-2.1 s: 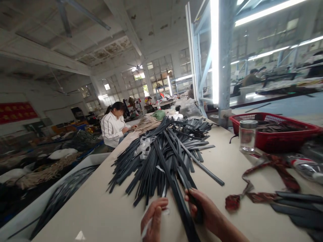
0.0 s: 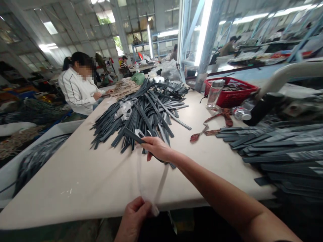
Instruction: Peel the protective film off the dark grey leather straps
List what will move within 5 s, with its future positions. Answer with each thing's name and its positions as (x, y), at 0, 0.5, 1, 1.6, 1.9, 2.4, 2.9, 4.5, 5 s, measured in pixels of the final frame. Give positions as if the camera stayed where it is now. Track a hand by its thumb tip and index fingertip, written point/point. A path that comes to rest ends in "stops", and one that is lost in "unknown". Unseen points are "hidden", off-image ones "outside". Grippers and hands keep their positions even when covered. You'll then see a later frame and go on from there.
dark grey leather strap: (151, 149) (191, 195) (187, 196) (166, 182) (166, 191) (161, 185) (160, 195) (148, 238) outside
translucent plastic film sleeve: (141, 176) (135, 156) (144, 156) (118, 144) (126, 145) (114, 155) (122, 171) outside outside
left hand: (152, 198)/(154, 203) (146, 173)/(148, 175) (163, 181)/(162, 182) (140, 174)/(139, 170) (145, 177)/(145, 175) (141, 181)/(145, 178) (142, 190)/(146, 185) outside/(139, 237) (133, 241)/(140, 237)
right hand: (142, 144)/(137, 145) (186, 193)/(192, 208) (180, 194)/(190, 206) (172, 183)/(175, 192) (167, 189)/(175, 199) (162, 184)/(169, 194) (162, 197)/(168, 207) outside outside

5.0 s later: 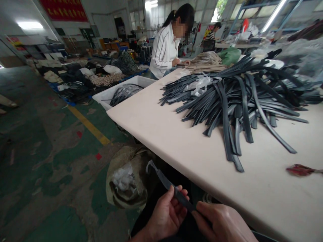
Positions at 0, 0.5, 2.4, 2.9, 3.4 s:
dark grey leather strap: (191, 207) (190, 201) (166, 196) (183, 193) (195, 200)
translucent plastic film sleeve: (159, 174) (162, 174) (128, 151) (155, 173) (168, 179)
left hand: (172, 185)/(178, 187) (179, 190)/(186, 192) (155, 184)/(161, 185) (167, 181)/(172, 181) (181, 187)/(186, 185)
right hand: (196, 211)/(203, 226) (195, 208)/(196, 219) unknown

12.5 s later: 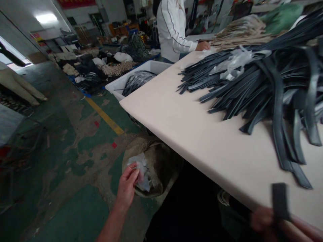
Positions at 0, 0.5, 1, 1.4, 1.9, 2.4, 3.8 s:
dark grey leather strap: hidden (179, 171) (179, 151) (220, 143) hidden hidden (184, 204)
translucent plastic film sleeve: (140, 169) (166, 199) (168, 172) (173, 156) (173, 153) (173, 160) (156, 183)
left hand: (139, 169)/(138, 165) (167, 199)/(168, 192) (168, 189)/(169, 188) (160, 193)/(162, 193) (147, 204)/(151, 207) (144, 229)/(142, 234) (152, 179)/(154, 180)

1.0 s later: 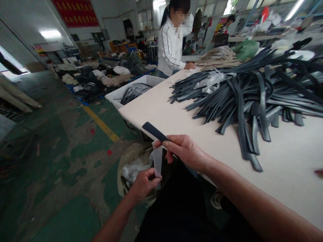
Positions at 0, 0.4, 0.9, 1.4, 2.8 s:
dark grey leather strap: (164, 140) (189, 133) hidden hidden (172, 188)
translucent plastic film sleeve: (158, 161) (163, 150) (165, 152) (164, 157) (150, 176)
left hand: (159, 179)/(160, 179) (153, 186)/(155, 187) (142, 197)/(145, 201) (139, 217)/(136, 220) (146, 173)/(148, 174)
right hand: (162, 142)/(153, 146) (176, 116)/(169, 119) unknown

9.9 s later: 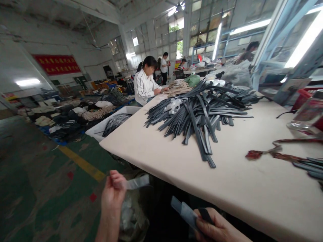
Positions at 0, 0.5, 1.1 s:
dark grey leather strap: (191, 216) (182, 192) (212, 215)
translucent plastic film sleeve: (136, 182) (144, 190) (173, 170)
left hand: (109, 175)/(110, 171) (180, 191)/(182, 186) (186, 171)/(186, 167)
right hand: (193, 212)/(198, 236) (187, 196)/(183, 212) (234, 172)/(208, 163)

